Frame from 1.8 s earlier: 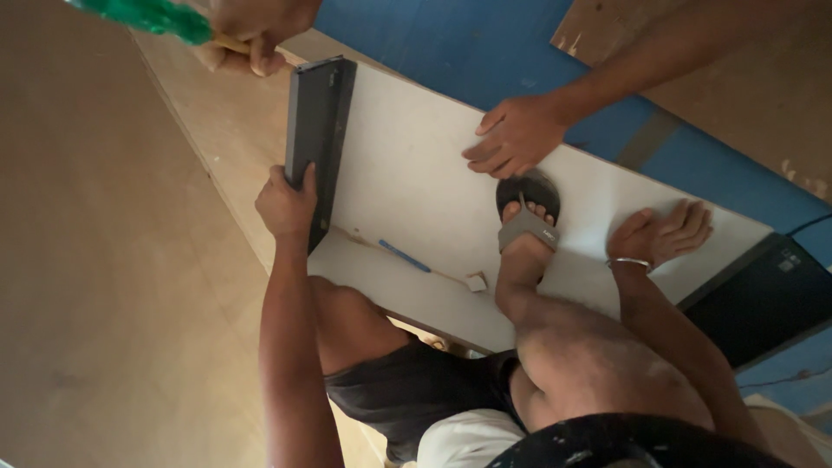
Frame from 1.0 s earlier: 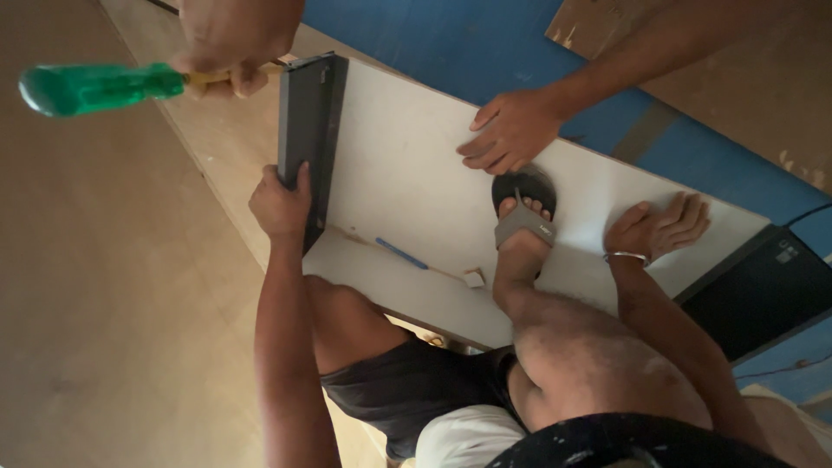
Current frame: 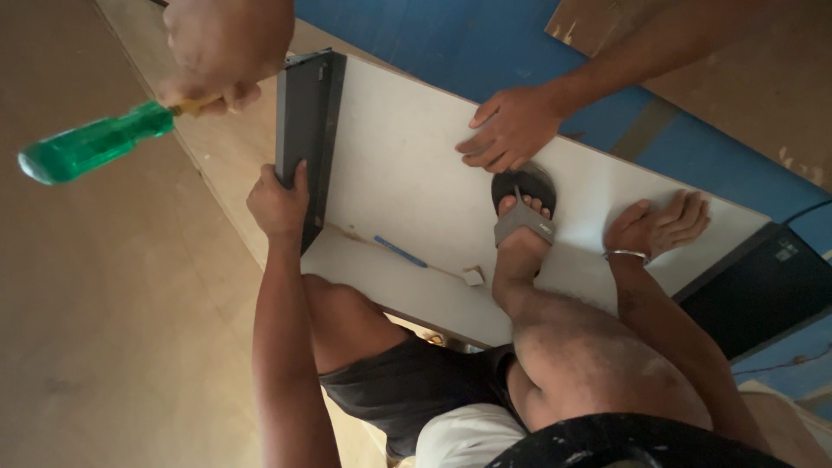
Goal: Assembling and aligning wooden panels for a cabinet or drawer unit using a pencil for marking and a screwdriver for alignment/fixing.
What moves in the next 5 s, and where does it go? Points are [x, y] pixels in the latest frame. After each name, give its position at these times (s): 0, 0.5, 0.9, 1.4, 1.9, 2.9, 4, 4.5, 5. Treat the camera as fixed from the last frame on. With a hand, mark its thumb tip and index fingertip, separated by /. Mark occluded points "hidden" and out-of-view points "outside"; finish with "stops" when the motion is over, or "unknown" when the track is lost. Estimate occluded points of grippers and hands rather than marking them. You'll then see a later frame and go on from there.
left hand: [302, 161]/[279, 173] [302, 161]/[279, 174] [304, 160]/[280, 172] [308, 161]/[283, 168] [308, 81]/[287, 73] [306, 75]/[275, 60] [304, 68]/[279, 70] stops

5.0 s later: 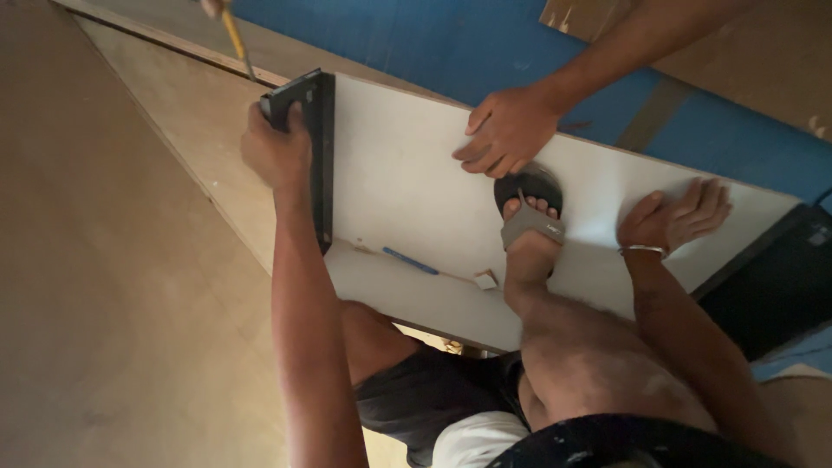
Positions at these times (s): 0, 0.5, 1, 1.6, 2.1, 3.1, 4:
long screwdriver with green handle and yellow shaft: [230, 26] [230, 26] [230, 26] [230, 26] [230, 26] [230, 26] outside
left hand: [297, 104]/[273, 110] [291, 106]/[269, 87] [288, 103]/[271, 88] [290, 103]/[274, 89] [292, 105]/[276, 96] [300, 107]/[281, 97] [289, 100]/[279, 104]
right hand: [661, 192]/[696, 178] [659, 194]/[695, 179] [658, 195]/[695, 182] [654, 199]/[693, 187] [662, 201]/[698, 189] [668, 205]/[706, 190] outside

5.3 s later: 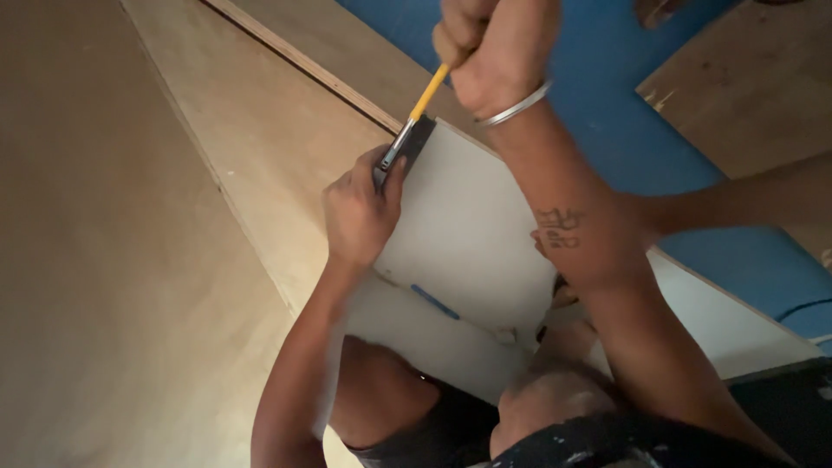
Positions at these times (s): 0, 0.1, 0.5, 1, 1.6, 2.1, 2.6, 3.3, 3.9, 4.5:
long screwdriver with green handle and yellow shaft: [442, 73] [451, 63] [453, 63] [438, 88] [434, 91] [509, 161] [526, 255] [507, 291] [546, 287] [520, 242]
left hand: [401, 161]/[384, 150] [401, 162]/[384, 150] [401, 164]/[385, 150] [401, 163]/[384, 151] [401, 163]/[382, 150] [396, 166]/[383, 154] [412, 221]/[379, 202] [462, 218]/[474, 205] [465, 225]/[479, 214] [443, 186]/[428, 156]
right hand: outside/[511, 16] outside/[514, 16] outside/[512, 29] outside/[502, 40] outside/[508, 44] [542, 116]/[515, 149] [529, 257]/[508, 257] [543, 327]/[522, 302] [587, 316]/[584, 278] [564, 281]/[550, 249]

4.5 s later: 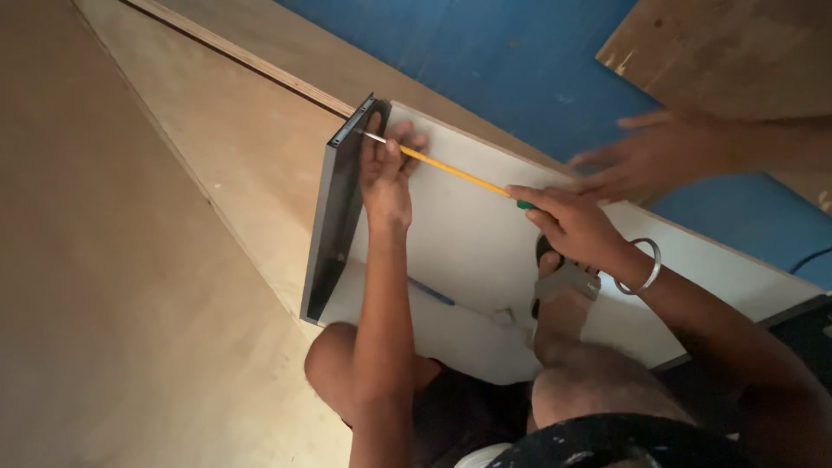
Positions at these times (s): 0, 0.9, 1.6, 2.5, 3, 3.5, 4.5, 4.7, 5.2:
long screwdriver with green handle and yellow shaft: [471, 178] [467, 183] [466, 169] [467, 178] [462, 177] [462, 178] [467, 180] [491, 174] [467, 187]
left hand: [393, 141]/[379, 117] [351, 151]/[337, 141] [351, 153]/[339, 136] [349, 152]/[335, 133] [347, 153]/[335, 135] [348, 154]/[336, 137] [346, 147]/[330, 130] [343, 144]/[327, 128] [335, 130]/[322, 113]
right hand: [528, 217]/[509, 187] [520, 217]/[502, 194] [525, 203]/[499, 185] [515, 213]/[502, 198] [525, 213]/[495, 195] [526, 210]/[493, 194] [530, 209]/[502, 194] [537, 225]/[523, 195] [509, 223]/[495, 197]

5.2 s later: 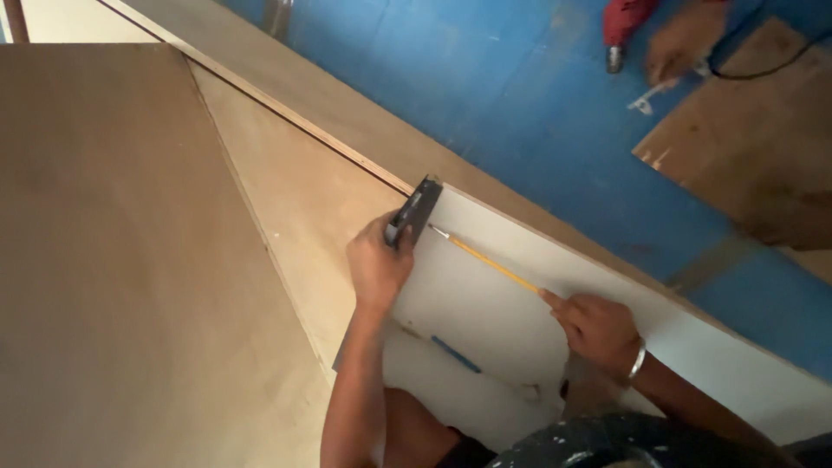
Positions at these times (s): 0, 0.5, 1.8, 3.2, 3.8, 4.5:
left hand: [407, 227]/[398, 212] [401, 218]/[393, 203] [399, 195]/[385, 190] [402, 189]/[387, 189] [408, 190]/[392, 195] [404, 195]/[390, 198]
right hand: [554, 314]/[541, 290] [557, 329]/[543, 312] [548, 323]/[535, 311] [555, 329]/[541, 315] stops

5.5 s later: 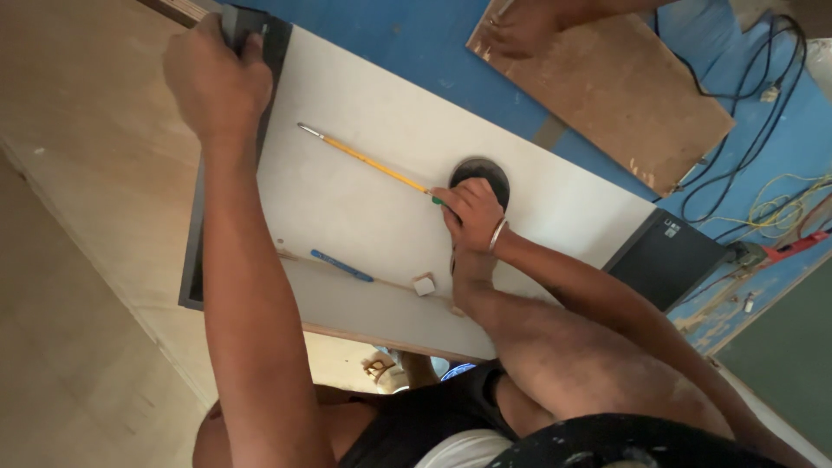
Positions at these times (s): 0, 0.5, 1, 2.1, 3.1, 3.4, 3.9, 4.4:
left hand: [252, 41]/[231, 45] [249, 44]/[232, 47] [250, 45]/[232, 41] [249, 53]/[231, 55] [242, 49]/[235, 49] [236, 55]/[235, 57] [229, 62]/[228, 65] [227, 65]/[227, 68]

